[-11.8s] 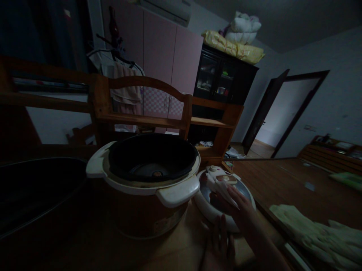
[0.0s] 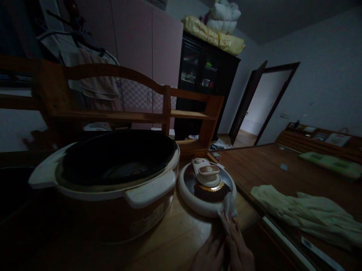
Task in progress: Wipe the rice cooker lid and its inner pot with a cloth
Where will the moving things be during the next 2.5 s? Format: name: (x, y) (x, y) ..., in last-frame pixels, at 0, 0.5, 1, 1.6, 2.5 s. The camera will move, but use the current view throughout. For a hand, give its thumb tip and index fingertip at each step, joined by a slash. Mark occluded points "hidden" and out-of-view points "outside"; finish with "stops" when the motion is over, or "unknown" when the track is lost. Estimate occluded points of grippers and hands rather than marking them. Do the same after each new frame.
left hand: (221, 257)/(228, 244) (225, 257)/(228, 245) (225, 256)/(226, 243) (227, 263)/(226, 244) (224, 256)/(226, 249)

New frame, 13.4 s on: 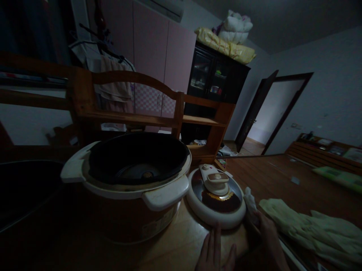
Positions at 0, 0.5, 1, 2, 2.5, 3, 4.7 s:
small white wiping cloth: hidden (249, 201) (249, 200) (248, 200) (247, 199) (247, 208) (222, 214)

